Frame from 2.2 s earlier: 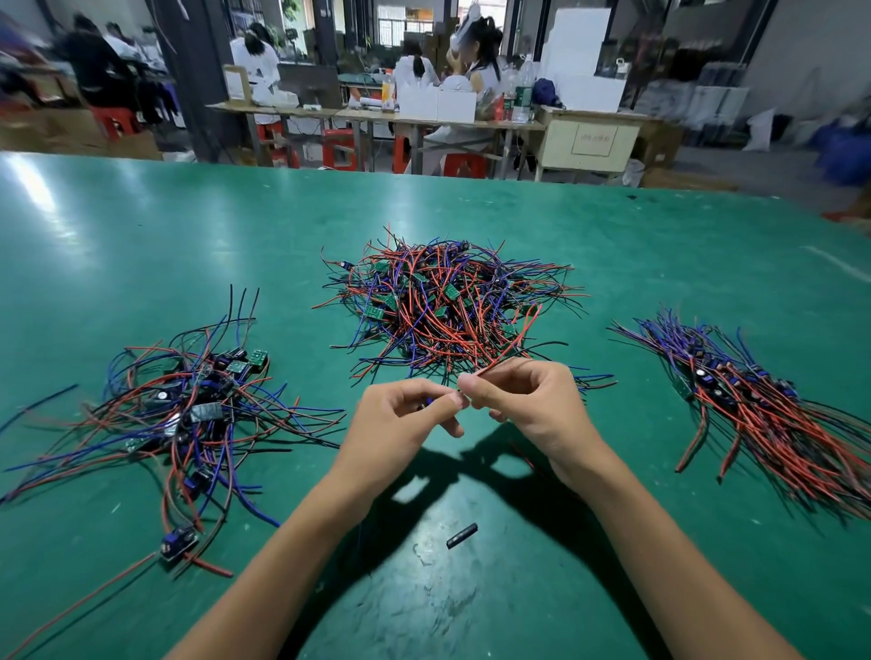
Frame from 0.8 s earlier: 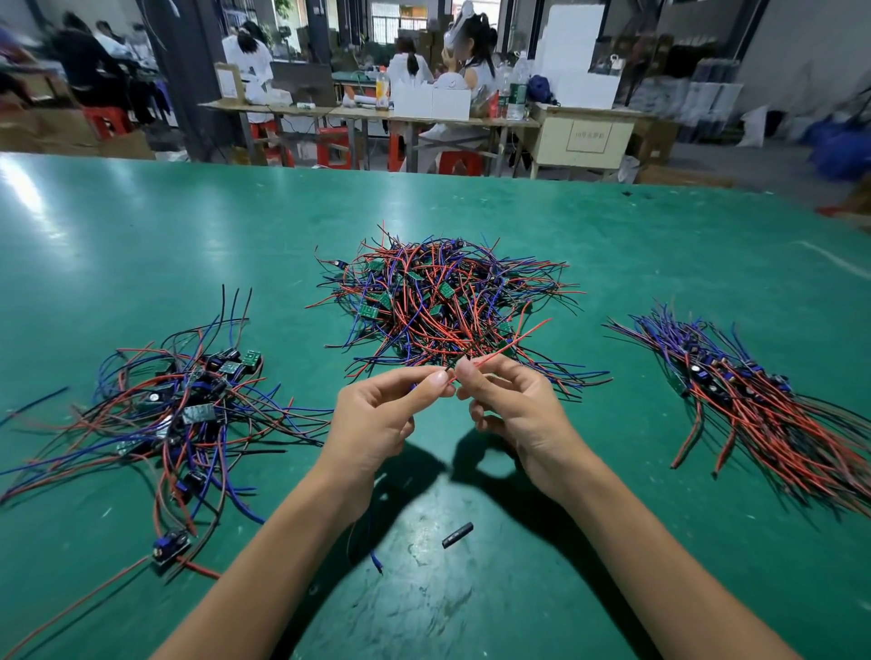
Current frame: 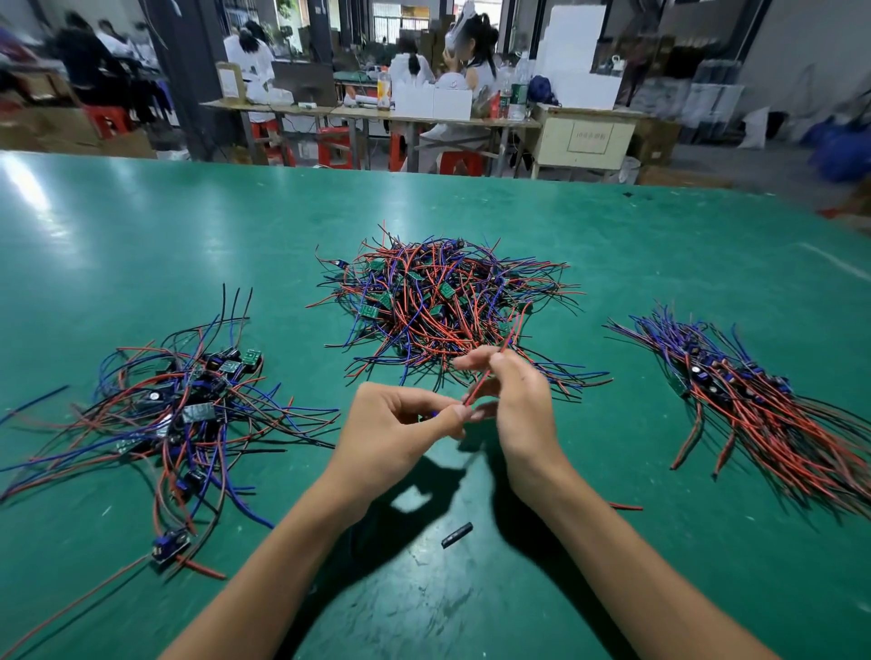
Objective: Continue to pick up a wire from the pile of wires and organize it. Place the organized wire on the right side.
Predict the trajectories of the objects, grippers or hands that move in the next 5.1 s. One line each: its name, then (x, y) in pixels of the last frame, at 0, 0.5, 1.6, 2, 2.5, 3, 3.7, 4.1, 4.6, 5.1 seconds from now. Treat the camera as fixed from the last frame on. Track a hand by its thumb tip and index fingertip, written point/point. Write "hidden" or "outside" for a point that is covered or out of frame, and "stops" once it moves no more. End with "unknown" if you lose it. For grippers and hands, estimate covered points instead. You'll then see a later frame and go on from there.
small circuit board with wires: (452, 411) (448, 394) (513, 358) (526, 353) (631, 284) (704, 366) hidden hidden hidden hidden
left hand: (466, 408)/(468, 416) (450, 386)/(457, 396) (434, 374)/(437, 409) (435, 376)/(433, 398) (420, 376)/(424, 374) (423, 393)/(435, 390) (433, 408)/(443, 407) stops
right hand: (492, 361)/(464, 362) (497, 329)/(464, 336) (570, 307)/(565, 321) (566, 317)/(555, 319) (704, 308)/(688, 304) (740, 386)/(728, 382) (629, 353)/(626, 347) (534, 336)/(543, 343) (499, 359)/(509, 344) (498, 359)/(505, 338)

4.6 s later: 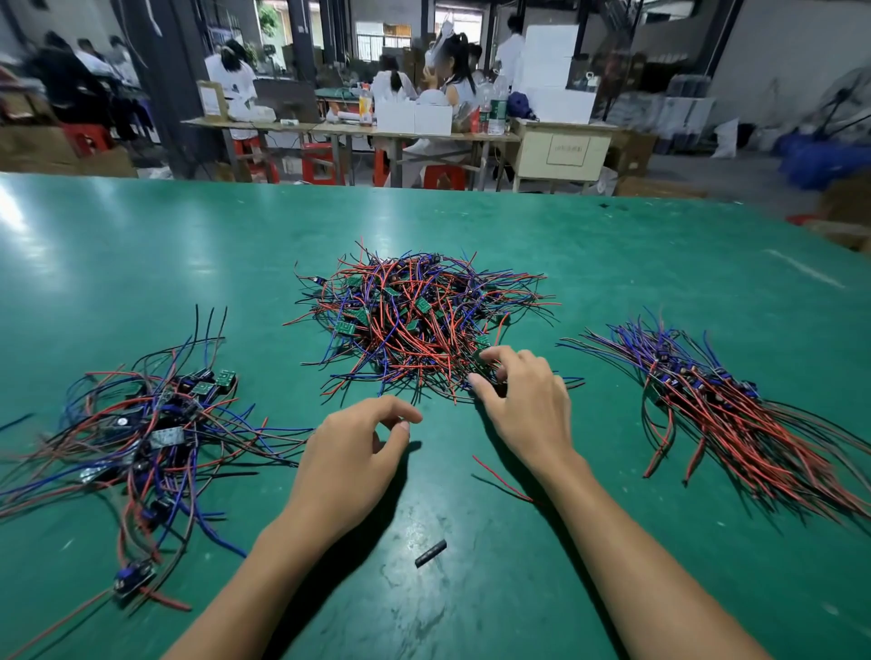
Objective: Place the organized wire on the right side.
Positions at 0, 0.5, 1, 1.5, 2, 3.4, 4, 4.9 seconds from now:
small circuit board with wires: (486, 370) (481, 360) (493, 375) (409, 423) (388, 434) (429, 432) (406, 441) (429, 503)
left hand: (405, 423)/(417, 423) (406, 424)/(420, 424) (412, 427)/(426, 424) (408, 399)/(430, 407) (404, 398)/(427, 406) (437, 423)/(446, 416) (413, 419)/(434, 436) (449, 481)/(461, 503)
right hand: (474, 371)/(485, 357) (474, 372)/(480, 351) (479, 376)/(476, 368) (399, 442)/(406, 386) (423, 389)/(412, 396) (442, 368)/(443, 388) (419, 396)/(393, 408) (487, 375)/(476, 380)

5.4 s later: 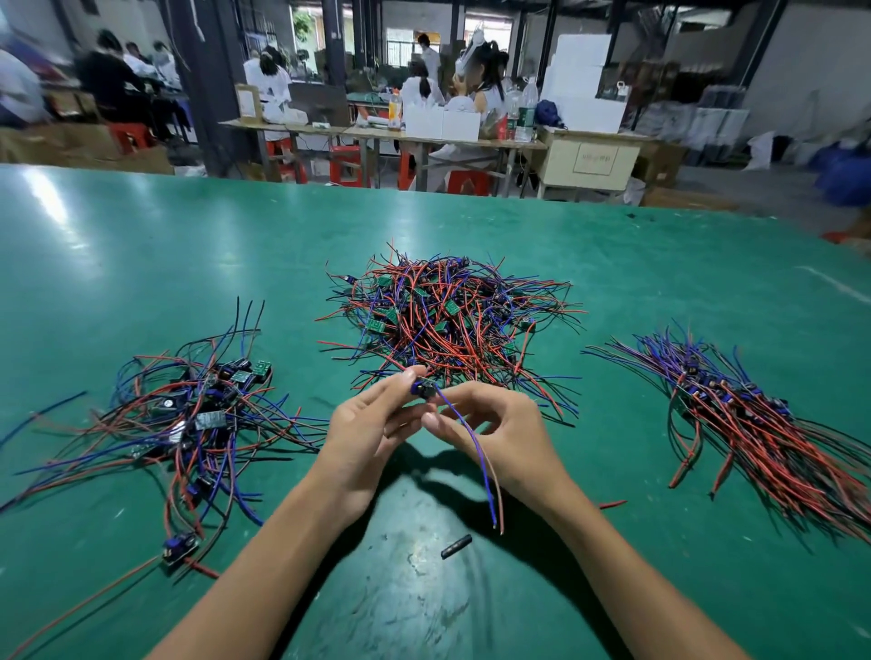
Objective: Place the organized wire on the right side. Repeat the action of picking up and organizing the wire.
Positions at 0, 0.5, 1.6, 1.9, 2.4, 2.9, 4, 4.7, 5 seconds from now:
small circuit board with wires: (423, 388) (459, 383) (443, 440) (456, 470) (448, 438) (530, 383) hidden hidden hidden
small circuit board with wires: hidden hidden hidden hidden hidden hidden (518, 363) (416, 391) (422, 384)
left hand: (413, 376)/(429, 374) (448, 394)/(446, 389) (450, 421)/(459, 447) (475, 452)/(480, 470) (458, 420)/(471, 422) (455, 426)/(465, 423) (441, 415)/(458, 413) (419, 377)/(442, 399) (418, 385)/(436, 394)
right hand: (422, 422)/(428, 406) (473, 366)/(462, 382) (454, 397)/(433, 408) (519, 378)/(496, 375) (456, 383)/(440, 400) (562, 349)/(537, 356) (521, 349)/(519, 364) (399, 464)/(403, 455) (473, 373)/(462, 408)

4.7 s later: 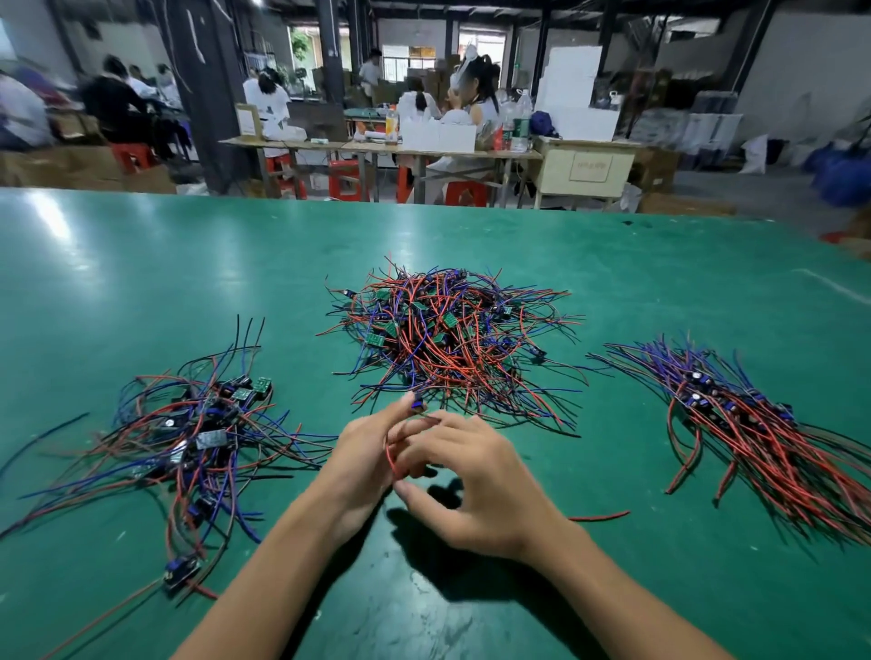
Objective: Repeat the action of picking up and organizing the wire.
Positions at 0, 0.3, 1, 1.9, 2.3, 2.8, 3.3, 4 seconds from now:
small circuit board with wires: (415, 406) (421, 398) (468, 421) hidden hidden hidden hidden hidden
small circuit board with wires: hidden hidden hidden (368, 339) (368, 335) (374, 338) (351, 316) (244, 323)
left hand: (418, 392)/(442, 413) (417, 400)/(436, 408) (450, 429)/(464, 436) (283, 337)/(311, 328) (376, 325)/(376, 337) (377, 329)/(373, 333) (343, 301)/(335, 298) (264, 318)/(254, 302)
right hand: (399, 480)/(403, 471) (472, 387)/(461, 422) (477, 387)/(470, 392) (482, 407)/(476, 398) (479, 410)/(472, 398) (480, 414)/(468, 410) (475, 416)/(463, 411) (467, 425)/(455, 420)

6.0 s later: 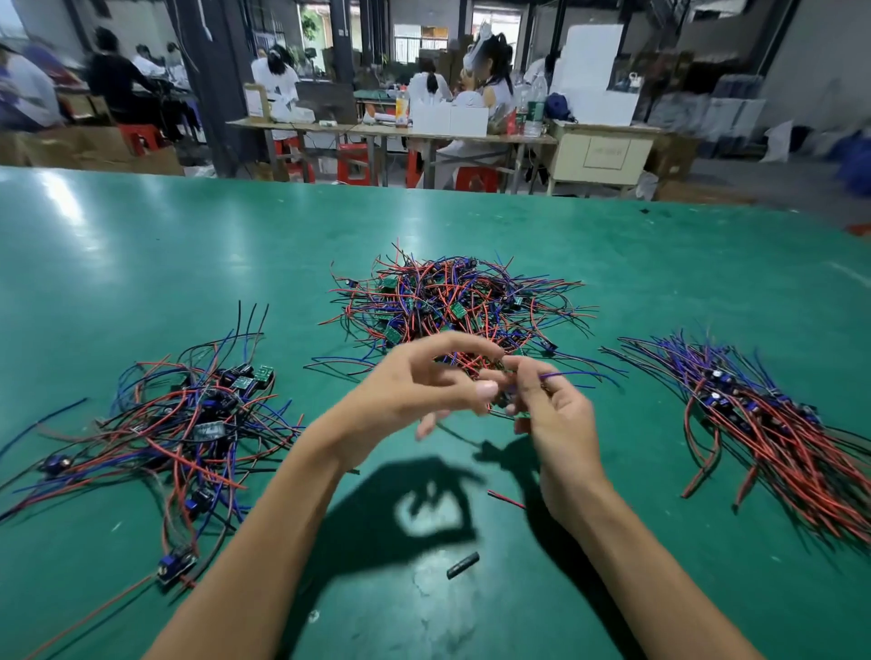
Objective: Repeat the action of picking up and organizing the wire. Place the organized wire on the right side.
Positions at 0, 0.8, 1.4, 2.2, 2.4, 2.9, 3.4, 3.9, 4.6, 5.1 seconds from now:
small circuit board with wires: (505, 388) (320, 259) hidden hidden hidden hidden hidden hidden hidden hidden
small circuit board with wires: (392, 335) (392, 335) (392, 335) (460, 352) (475, 367) (465, 403) (467, 412) (473, 417) (484, 434) (518, 448)
left hand: (490, 393)/(503, 356) (336, 290)/(349, 267) (367, 346)/(378, 325) (440, 346)/(439, 356) (454, 363)/(453, 371) (476, 384)/(488, 372) (479, 406)/(489, 406) (491, 398)/(492, 412) (503, 409)/(510, 411) (522, 445)/(525, 465)
right hand: (516, 365)/(499, 368) (543, 363)/(516, 357) (480, 412)/(473, 406) (496, 364)/(466, 359) (512, 358)/(490, 354) (491, 381)/(483, 379) (491, 380)/(490, 375) (493, 389)/(488, 379) (502, 391)/(473, 395) (573, 374)/(557, 370)

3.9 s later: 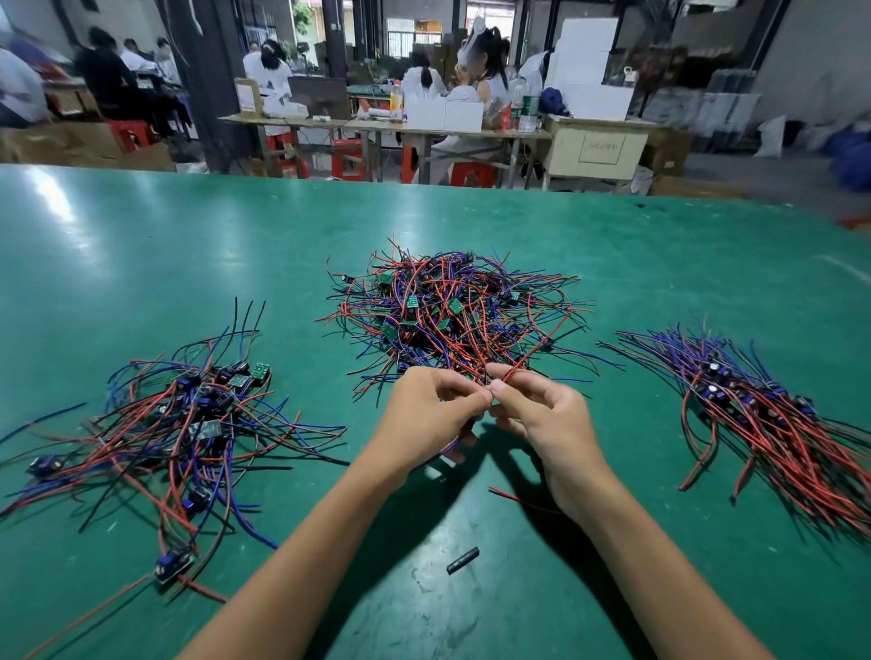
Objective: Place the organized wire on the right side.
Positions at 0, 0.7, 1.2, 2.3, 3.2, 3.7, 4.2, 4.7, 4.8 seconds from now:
small circuit board with wires: (472, 412) (482, 429) (517, 443) (454, 367) (522, 366) (536, 354) (547, 356) (557, 359) (551, 368)
left hand: (489, 393)/(491, 407) (501, 404)/(509, 406) (521, 440)/(524, 459) (460, 337)/(463, 341) (501, 359)/(501, 363) (453, 333)/(463, 335) (438, 332)/(420, 303) (387, 294)/(410, 287) (382, 296)/(426, 312)
right hand: (491, 384)/(486, 374) (500, 386)/(471, 390) (571, 368)/(555, 365) (455, 392)/(473, 376) (528, 349)/(519, 358) (554, 343)/(548, 357) (563, 346)/(559, 360) (565, 345)/(566, 354) (548, 347)/(547, 362)

